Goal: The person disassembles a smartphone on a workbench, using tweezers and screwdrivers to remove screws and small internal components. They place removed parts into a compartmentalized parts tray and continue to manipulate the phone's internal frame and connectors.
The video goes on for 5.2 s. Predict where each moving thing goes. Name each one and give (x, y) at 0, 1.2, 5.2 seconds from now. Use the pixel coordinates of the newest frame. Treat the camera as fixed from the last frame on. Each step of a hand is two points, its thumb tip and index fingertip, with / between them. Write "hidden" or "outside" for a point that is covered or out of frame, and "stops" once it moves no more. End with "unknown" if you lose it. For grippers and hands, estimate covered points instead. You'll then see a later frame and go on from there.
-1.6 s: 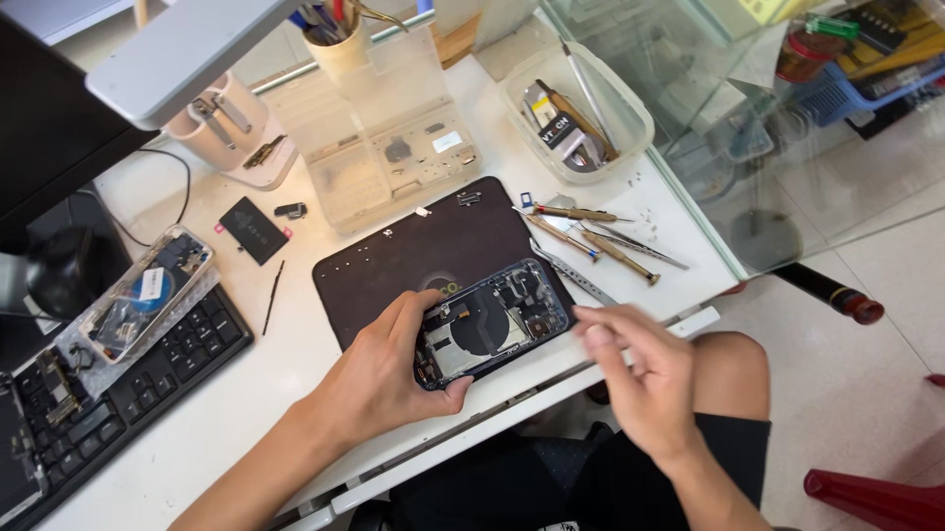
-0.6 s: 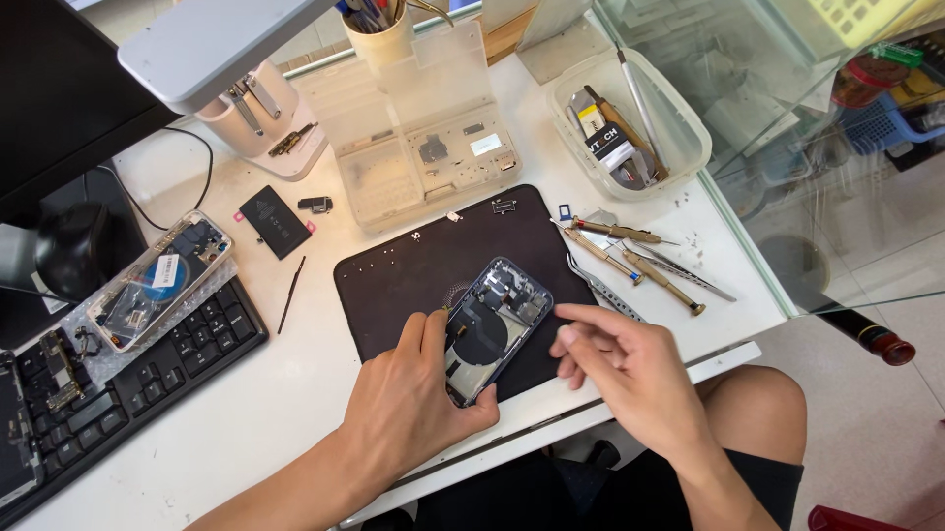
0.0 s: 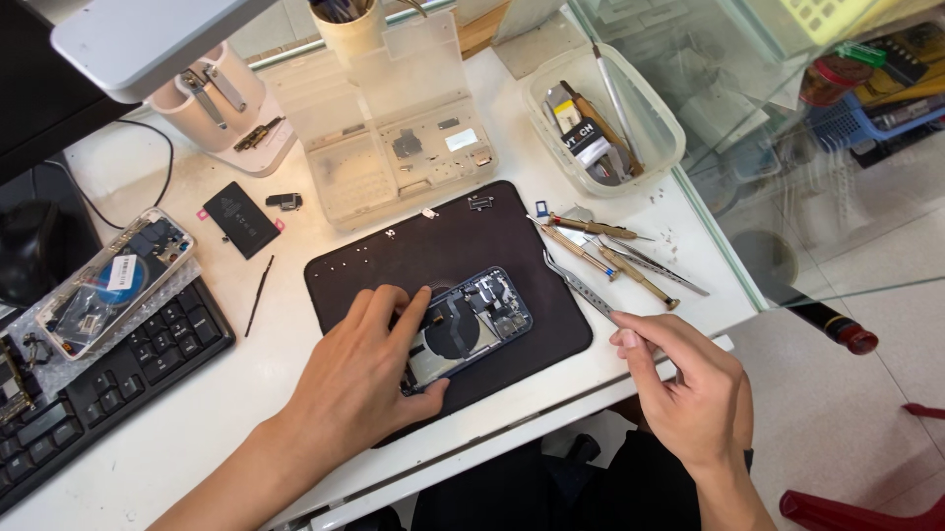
left hand: (439, 386)/(425, 287) (446, 389)/(451, 290) unknown
right hand: (627, 334)/(620, 311) (594, 271)/(596, 254) unknown

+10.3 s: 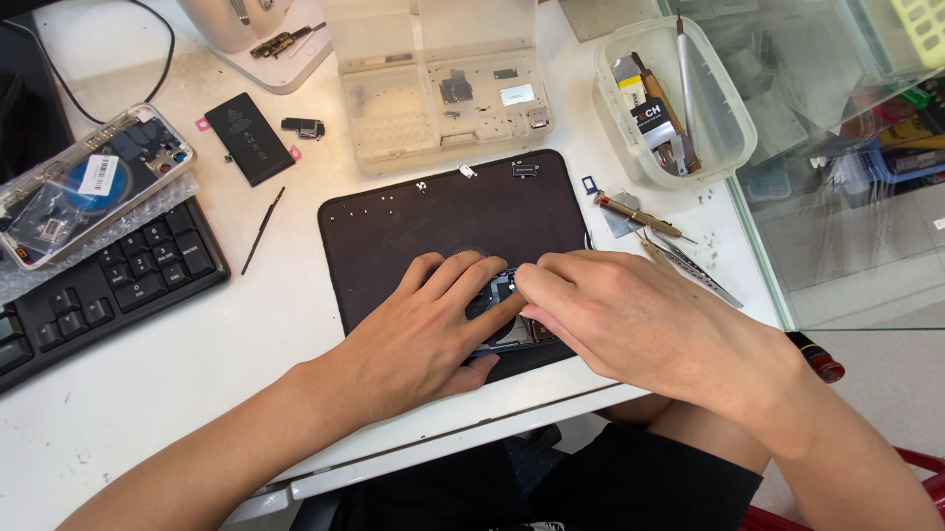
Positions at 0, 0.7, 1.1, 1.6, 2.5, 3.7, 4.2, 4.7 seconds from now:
gold screwdriver with blue band: hidden hidden hidden hidden (610, 286) (673, 271) stops
left hand: (492, 367)/(514, 297) (488, 369)/(510, 303) (489, 369)/(510, 303) (491, 366)/(514, 295) (523, 353)/(523, 289) (433, 135)/(426, 119) (508, 57)/(503, 47) (513, 77)/(506, 58)
right hand: (534, 320)/(553, 297) (552, 316)/(536, 296) (560, 317)/(523, 288) (549, 325)/(521, 284) (592, 310)/(599, 210) (654, 278)/(707, 221) stops

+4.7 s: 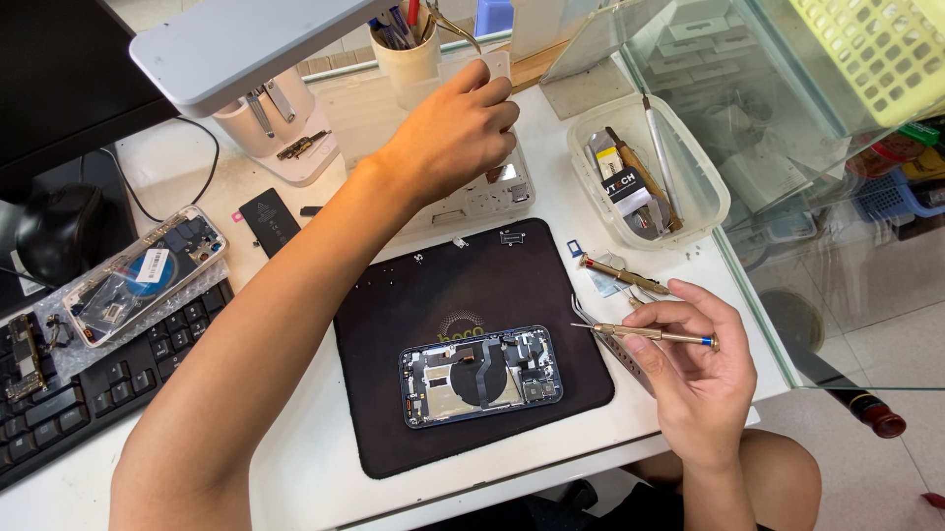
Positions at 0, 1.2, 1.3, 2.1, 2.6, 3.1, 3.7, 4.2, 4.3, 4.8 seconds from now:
opened blue smartphone housing: (481, 376) (485, 373) (484, 377) (487, 380) (480, 376) (486, 404) (485, 408) (486, 409) (486, 412) (480, 405)
gold screwdriver with blue band: (650, 333) (646, 334) (645, 336) (638, 333) (625, 334) (646, 330) (647, 335) (643, 334) (643, 336) (627, 203)
left hand: (494, 169)/(486, 154) (469, 435)/(469, 310) (468, 441)/(469, 311) (479, 443)/(462, 327) (491, 440)/(455, 319) (475, 384)/(471, 339) (476, 358)/(490, 344) (483, 364)/(478, 363) (481, 363)/(476, 363) (450, 291)/(445, 271)
right hand: (632, 339)/(673, 285) (632, 337)/(669, 283) (632, 337)/(669, 283) (626, 334)/(659, 280) (614, 336)/(642, 280) (636, 333)/(671, 278) (636, 336)/(668, 283) (631, 336)/(663, 283) (631, 337)/(662, 283) (602, 210)/(626, 160)

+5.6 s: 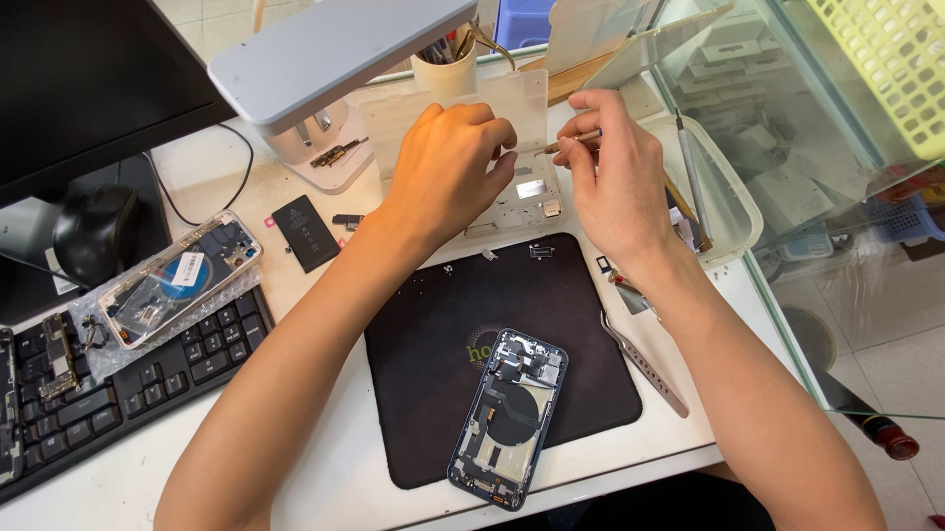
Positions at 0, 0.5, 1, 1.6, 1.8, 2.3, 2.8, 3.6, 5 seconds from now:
opened blue smartphone housing: (508, 419) (508, 419) (508, 419) (508, 419) (508, 419) (516, 428) (526, 425) (547, 425) (527, 397)
gold screwdriver with blue band: (573, 143) (568, 141) (585, 137) (612, 131) (651, 127) (633, 391) (726, 376) hidden (685, 350)
curved metal tweezers: (645, 367) (645, 367) (645, 367) (645, 367) (645, 367) (645, 367) (645, 367) (625, 334) hidden
left hand: (509, 157)/(505, 152) (523, 163)/(519, 147) (508, 168)/(506, 163) (497, 177)/(494, 166) (494, 314)/(510, 272) (522, 389)/(531, 361) (466, 500)/(564, 348) (484, 442)/(520, 353) (480, 450)/(483, 316)
right hand: (571, 141)/(574, 103) (567, 140)/(574, 99) (581, 131)/(591, 91) (603, 124)/(616, 82) (636, 126)/(659, 72) (616, 365)/(603, 301) (707, 351)/(736, 302) (639, 366)/(637, 334) (536, 388)/(515, 358)

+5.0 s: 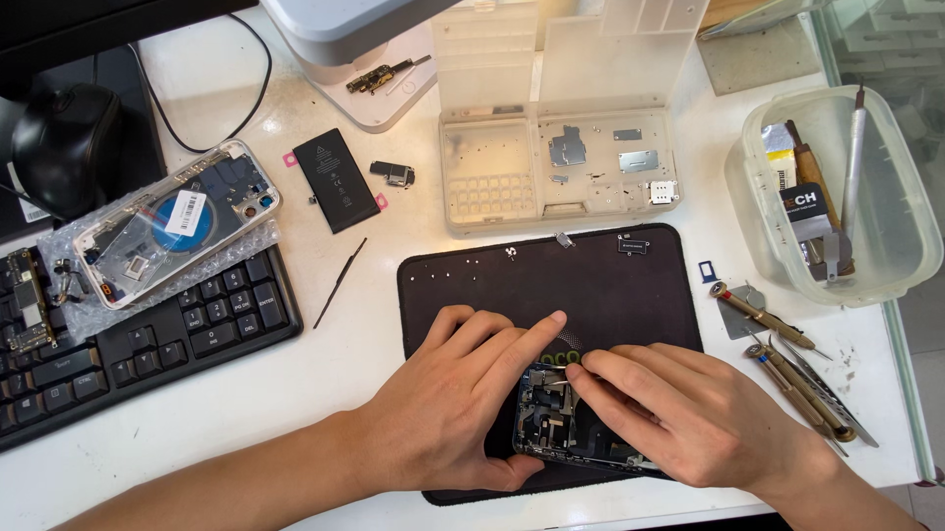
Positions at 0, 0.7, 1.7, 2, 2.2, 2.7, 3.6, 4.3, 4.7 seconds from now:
opened blue smartphone housing: (591, 420) (599, 424) (559, 413) (586, 422) (581, 432) (573, 431) (602, 432) (622, 427) (599, 419)
curved metal tweezers: hidden (557, 372) (578, 454) (648, 425) (629, 358) (174, 168) (369, 208) (709, 449) (578, 461)
small black camera module with flex cables: (552, 388) (552, 388) (548, 379) (557, 383) (540, 336) (171, 219) (205, 215) stops
left hand: (525, 472)/(553, 318) (526, 473)/(554, 317) (523, 464)/(547, 311) (524, 472)/(542, 303) (518, 473)/(523, 337) (520, 464)/(518, 333) (526, 470)/(542, 353) (536, 473)/(564, 356) (536, 475)/(559, 350)
right hand: (603, 411)/(582, 372) (605, 398)/(582, 359) (560, 427)/(560, 403) (601, 393)/(599, 376) (570, 334)/(561, 325) (177, 191)/(215, 188) (368, 236)/(372, 211) (676, 431)/(683, 396) (598, 435)/(578, 400)

